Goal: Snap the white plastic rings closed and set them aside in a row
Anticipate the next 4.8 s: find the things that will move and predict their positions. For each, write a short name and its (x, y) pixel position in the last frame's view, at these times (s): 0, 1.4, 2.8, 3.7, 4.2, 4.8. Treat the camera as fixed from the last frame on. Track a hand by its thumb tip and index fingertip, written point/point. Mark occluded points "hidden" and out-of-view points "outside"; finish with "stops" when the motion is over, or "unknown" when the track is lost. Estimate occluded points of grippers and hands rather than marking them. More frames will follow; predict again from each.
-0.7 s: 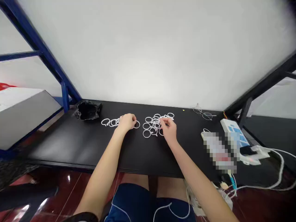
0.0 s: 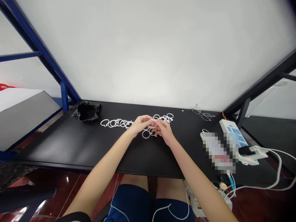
right hand: (156, 120)/(154, 124) (162, 118)/(161, 118) (163, 117)/(160, 117) (162, 119)/(164, 119) stops

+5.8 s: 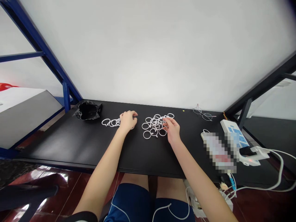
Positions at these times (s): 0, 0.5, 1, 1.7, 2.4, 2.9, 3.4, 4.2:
white plastic ring: (130, 125) (131, 126) (133, 122) (138, 122) (136, 117) (137, 119) (136, 115) (137, 120)
white plastic ring: hidden hidden (133, 123) (138, 124) (138, 122) (138, 120) (138, 117) (137, 123)
left hand: (134, 119)/(138, 116) (132, 123)/(135, 119) (131, 120)/(135, 118) (141, 119)/(140, 116) (135, 119)/(135, 117) (135, 121)/(136, 117) (137, 113)/(136, 111) (142, 112)/(143, 112)

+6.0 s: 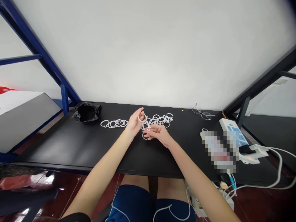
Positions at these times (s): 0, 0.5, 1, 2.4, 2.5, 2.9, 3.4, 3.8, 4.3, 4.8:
white plastic ring: (142, 118) (145, 120) (140, 118) (135, 124) (135, 124) (135, 124) (135, 124) (135, 124) (136, 124) (137, 124)
white plastic ring: (147, 131) (150, 126) (150, 130) (154, 125) (155, 126) (155, 126) (155, 125) (155, 124) (149, 132) (149, 132)
left hand: (141, 110)/(143, 109) (146, 112)/(148, 111) (141, 110)/(143, 110) (158, 129)/(156, 134) (159, 130)/(156, 135) (158, 131)/(155, 136) (158, 129)/(155, 134) (155, 127)/(156, 132) (137, 113)/(138, 113) (136, 123)/(137, 122)
right hand: (147, 132)/(145, 130) (153, 123)/(151, 126) (150, 126)/(148, 129) (156, 127)/(157, 134) (156, 128)/(157, 136) (155, 128)/(157, 137) (156, 128)/(158, 136) (157, 126)/(158, 134) (158, 122)/(163, 129) (157, 122)/(161, 130)

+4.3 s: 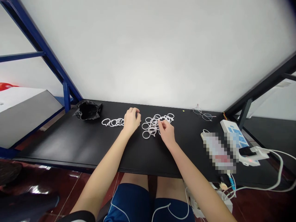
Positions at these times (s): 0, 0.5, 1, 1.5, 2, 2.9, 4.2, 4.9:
white plastic ring: (137, 123) (138, 123) (152, 122) (152, 122) (153, 120) (155, 123) (156, 124) (152, 122)
left hand: (138, 113)/(140, 112) (137, 122)/(138, 121) (154, 121)/(152, 122) (153, 120)/(152, 120) (158, 124)/(157, 117) (158, 126)/(160, 123) (158, 122)/(156, 128) (154, 117)/(153, 117)
right hand: (159, 121)/(164, 129) (158, 122)/(162, 130) (153, 125)/(154, 122) (152, 125)/(153, 126) (153, 125)/(154, 124) (157, 123)/(156, 123) (160, 121)/(157, 123) (158, 121)/(157, 123)

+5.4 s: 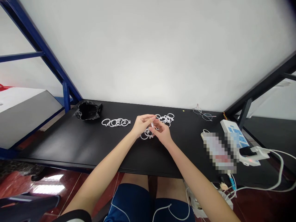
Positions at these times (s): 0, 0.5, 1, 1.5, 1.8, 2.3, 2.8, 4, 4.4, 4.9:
white plastic ring: (153, 125) (155, 123) (154, 122) (147, 116) (146, 117) (141, 122) (141, 122) hidden hidden hidden
white plastic ring: (125, 123) (125, 123) (125, 123) (125, 123) (125, 123) (130, 122) (133, 122) (154, 125) (156, 124) (157, 122)
left hand: (155, 118)/(157, 118) (155, 117)/(157, 116) (154, 118)/(155, 121) (146, 111)/(145, 113) (147, 113)/(146, 114) (135, 115)/(138, 112) (130, 120)/(134, 119) (154, 123)/(155, 123) (156, 128)/(157, 123) (155, 124)/(155, 122)
right hand: (150, 128)/(150, 120) (153, 125)/(154, 122) (152, 126)/(154, 124) (161, 118)/(156, 119) (161, 118)/(156, 120) (160, 119)/(157, 121) (159, 119)/(156, 122) (157, 121)/(156, 123) (157, 121)/(156, 122) (160, 119)/(158, 120)

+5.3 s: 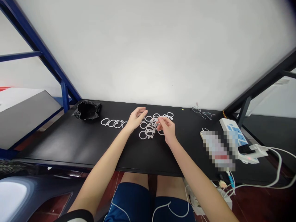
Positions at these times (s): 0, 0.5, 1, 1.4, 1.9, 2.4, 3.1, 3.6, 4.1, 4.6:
white plastic ring: (125, 125) (132, 123) (137, 122) (152, 121) (155, 122) (157, 124) (142, 120) stops
white plastic ring: (118, 124) (118, 124) (118, 124) (118, 124) (118, 124) (118, 124) (118, 124) (125, 121) (133, 118) (139, 116)
white plastic ring: (112, 123) (112, 123) (112, 123) (112, 123) (112, 123) (112, 123) (112, 123) (113, 123) (121, 124) (130, 125)
left hand: (146, 112)/(146, 109) (130, 121)/(133, 119) (134, 120)/(138, 119) (152, 120)/(151, 120) (157, 121)/(156, 118) (159, 130)/(160, 123) (138, 117)/(136, 113) (128, 122)/(129, 116) (129, 120)/(134, 114) (140, 113)/(137, 106)
right hand: (159, 117)/(158, 120) (160, 118)/(159, 120) (160, 118)/(159, 120) (155, 121)/(153, 119) (159, 118)/(157, 122) (159, 118)/(160, 126) (166, 114)/(159, 119) (166, 114)/(159, 119) (165, 114)/(159, 119) (160, 116)/(155, 120)

